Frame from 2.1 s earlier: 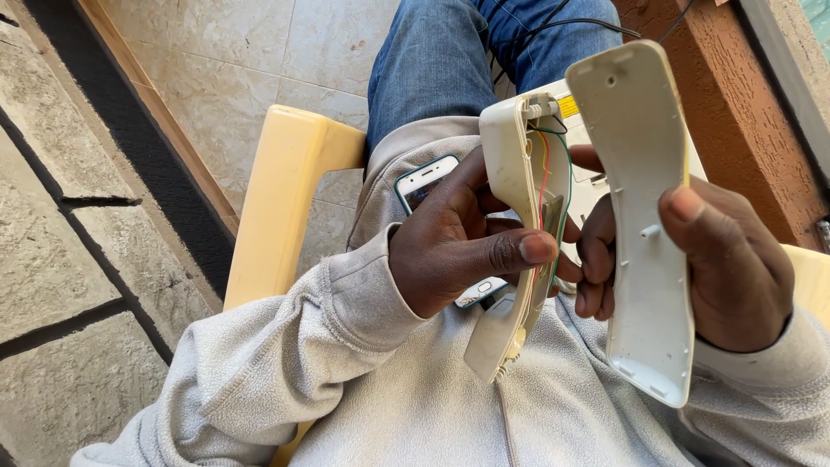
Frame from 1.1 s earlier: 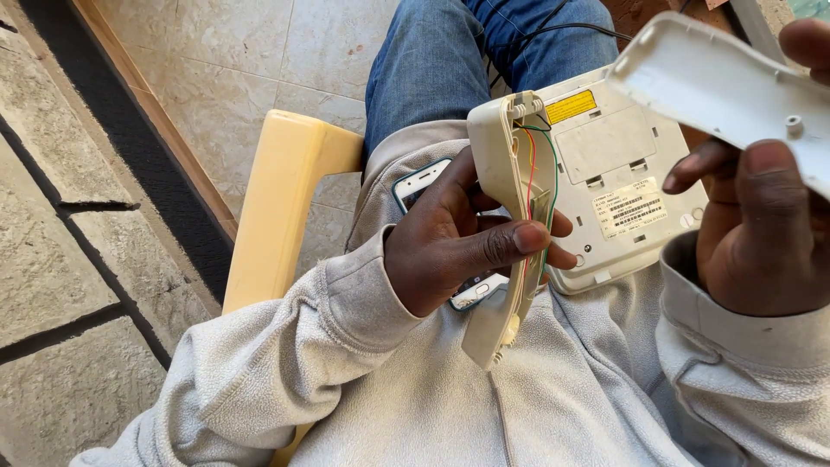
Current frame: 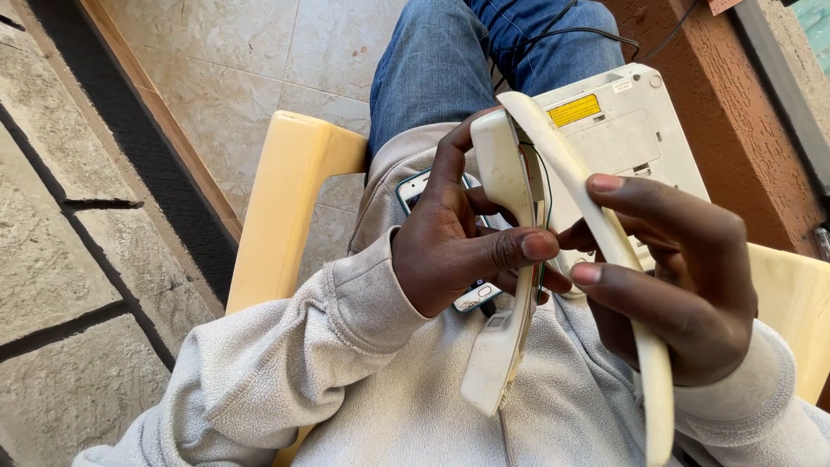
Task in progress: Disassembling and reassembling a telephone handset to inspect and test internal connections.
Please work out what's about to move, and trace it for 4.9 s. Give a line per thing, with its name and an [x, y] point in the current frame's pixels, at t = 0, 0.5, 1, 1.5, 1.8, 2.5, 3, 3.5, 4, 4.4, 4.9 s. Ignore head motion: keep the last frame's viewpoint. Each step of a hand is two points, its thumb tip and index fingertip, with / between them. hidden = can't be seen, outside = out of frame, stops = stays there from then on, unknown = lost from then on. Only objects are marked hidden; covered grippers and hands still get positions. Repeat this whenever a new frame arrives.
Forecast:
white handset body with wires: [516, 240] [510, 246] [495, 235] [475, 230] [495, 206] [505, 210] [520, 215] [519, 214] [513, 221] [515, 237] [505, 233]
cream handset back cover: [612, 253] [590, 253] [554, 239] [522, 226] [534, 199] [547, 196] [571, 190] [574, 193] [571, 216] [573, 230] [548, 229]
left hand: [548, 242]/[507, 127] [540, 229]/[500, 127] [517, 203]/[487, 120] [493, 203]/[481, 102] [540, 243]/[473, 74] [559, 273]/[480, 116] [565, 266]/[499, 127] [560, 257]/[505, 126] [562, 265]/[501, 110] [564, 271]/[496, 101] [562, 260]/[482, 98]
right hand: [588, 283]/[584, 271] [563, 285]/[561, 266] [539, 289]/[526, 271] [539, 306]/[517, 282] [562, 295]/[588, 182] [546, 288]/[567, 194] [555, 283]/[553, 187] [553, 278]/[552, 181] [576, 297]/[584, 189] [587, 316]/[590, 195] [561, 313]/[563, 194]

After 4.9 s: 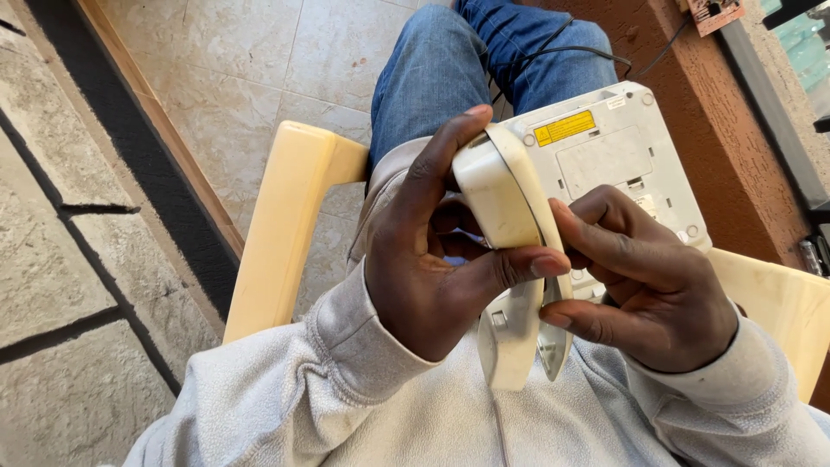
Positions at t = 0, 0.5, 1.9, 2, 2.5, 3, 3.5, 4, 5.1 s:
white handset body with wires: [508, 244] [505, 251] [598, 297] [578, 283] [552, 268] [558, 283] [548, 269] [553, 267] [536, 302]
cream handset back cover: [547, 240] [547, 237] [648, 284] [644, 296] [665, 341] [638, 314] [590, 274] [606, 278] [688, 277]
small grey cord socket: hidden hidden hidden hidden [586, 215] [584, 226] [581, 237] [578, 249] [557, 244]
left hand: [563, 270]/[487, 115] [567, 290]/[478, 137] [613, 329]/[582, 211] [610, 335]/[569, 195] [586, 323]/[571, 170] [593, 333]/[567, 217] [565, 302]/[551, 212] [583, 316]/[566, 203] [515, 243]/[572, 221]
right hand: [560, 321]/[562, 207] [562, 321]/[560, 225] [612, 394]/[659, 246] [651, 376]/[647, 229] [663, 249]/[681, 216] [705, 295]/[622, 200] [603, 313]/[587, 196] [633, 301]/[626, 187] [701, 165]/[632, 167]

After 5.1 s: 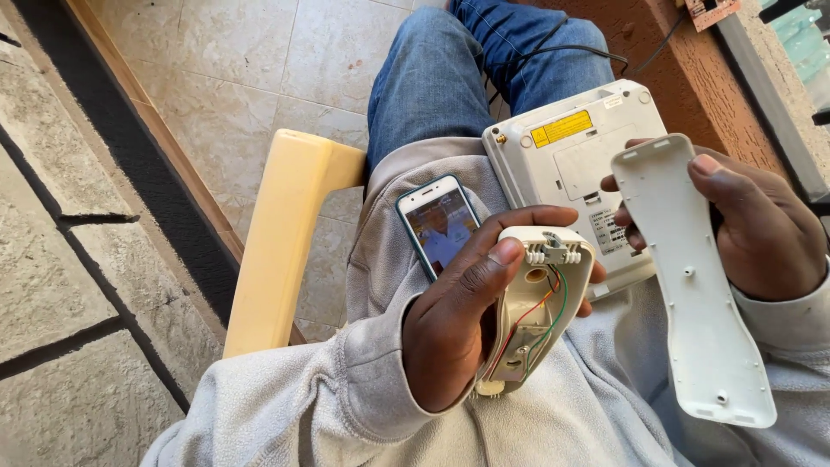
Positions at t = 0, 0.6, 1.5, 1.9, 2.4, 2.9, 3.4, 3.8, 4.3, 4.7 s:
white handset body with wires: [534, 305] [538, 297] [552, 299] [551, 314] [554, 304] [557, 293] [559, 292] [565, 290] [575, 304] [566, 303]
cream handset back cover: [687, 275] [655, 260] [616, 206] stops
small grey cord socket: [554, 246] [555, 244] [586, 267] [599, 271] [594, 268] [589, 269] [593, 269] [598, 272] [606, 302] [594, 311]
left hand: [512, 246]/[569, 223] [516, 244]/[569, 215] [566, 289]/[585, 230] [550, 264]/[594, 232] [565, 286]/[593, 224] [584, 306]/[596, 234] [572, 289]/[597, 211] [575, 287]/[588, 204] [609, 337]/[593, 202] [586, 328]/[596, 236]
right hand: [698, 162]/[629, 164] [644, 173]/[623, 156] [591, 274]/[595, 254] [612, 275]/[621, 261] [605, 282]/[617, 255] [605, 288]/[610, 259] [612, 268]/[611, 246] [615, 280]/[597, 245] [624, 316]/[601, 272] [620, 324]/[591, 288]

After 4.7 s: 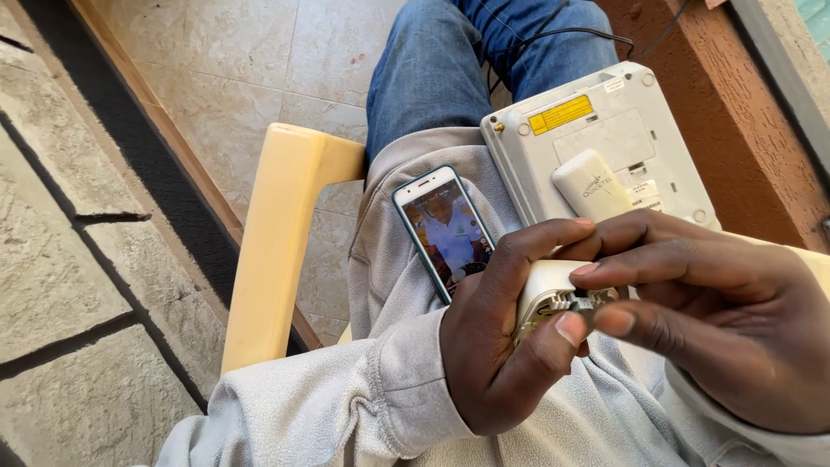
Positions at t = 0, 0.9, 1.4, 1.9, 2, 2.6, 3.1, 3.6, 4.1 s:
white handset body with wires: [551, 296] [535, 302] [534, 290] [529, 285] [525, 283] [516, 282] [524, 282] [532, 278] [526, 284]
small grey cord socket: [584, 304] [563, 309] [547, 295] [552, 286] [550, 285] [561, 270] [549, 247] [555, 247] [548, 270]
left hand: [570, 321]/[584, 226] [548, 308]/[574, 237] [543, 306]/[574, 218] [541, 304]/[567, 221] [544, 306]/[568, 222] [507, 241]/[553, 200] [522, 247]/[557, 205] [535, 263]/[563, 216] [536, 281]/[557, 245]
right hand: [611, 316]/[581, 280] [555, 330]/[567, 289] [558, 333]/[578, 276] [561, 310]/[572, 290] [566, 314]/[574, 289] [584, 281]/[590, 269] [579, 257]/[579, 252] [583, 257]/[580, 244] [554, 300]/[572, 263]

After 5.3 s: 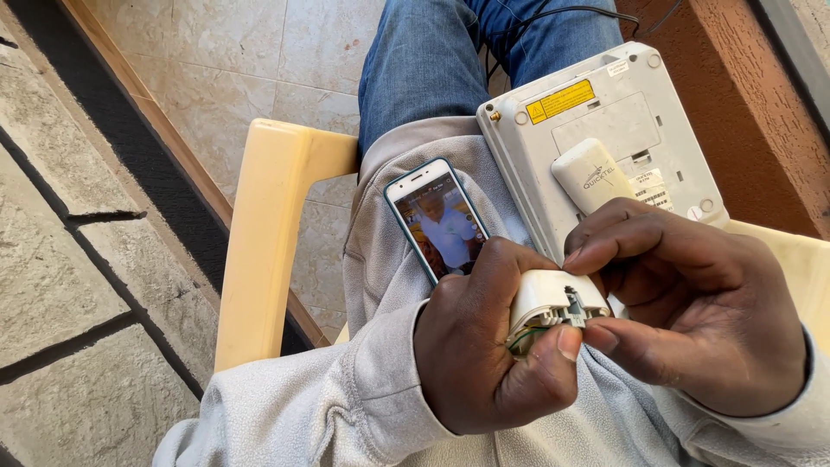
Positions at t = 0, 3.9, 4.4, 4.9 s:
white handset body with wires: [551, 305] hidden hidden [510, 284]
small grey cord socket: [575, 313] hidden hidden [508, 297]

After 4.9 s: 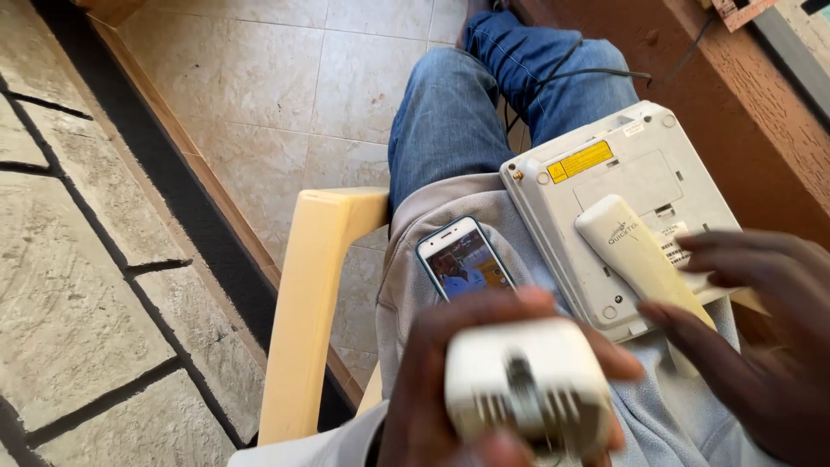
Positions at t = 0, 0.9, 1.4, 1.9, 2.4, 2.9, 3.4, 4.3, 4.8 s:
white handset body with wires: [525, 389] [545, 361] [533, 360] [524, 362] [534, 375] [528, 382] [539, 358] outside outside
cream handset back cover: [645, 269] [615, 360] [615, 356] [591, 336] [588, 348] [583, 352] [568, 346] [575, 446] outside
small grey cord socket: [524, 402] [571, 328] [553, 323] hidden hidden hidden hidden hidden hidden
left hand: [485, 412]/[516, 283] [543, 423]/[559, 262] [573, 443]/[535, 281] [568, 433]/[523, 284] outside/[532, 306] outside/[537, 294] outside/[521, 305] outside/[527, 446] [607, 343]/[563, 311]
right hand: [652, 285]/[687, 238] [621, 446]/[657, 314] [658, 394]/[613, 274] [630, 401]/[619, 304] [638, 425]/[635, 344] [629, 426]/[628, 346] [621, 407]/[589, 329] [621, 415]/[598, 372] outside/[537, 466]

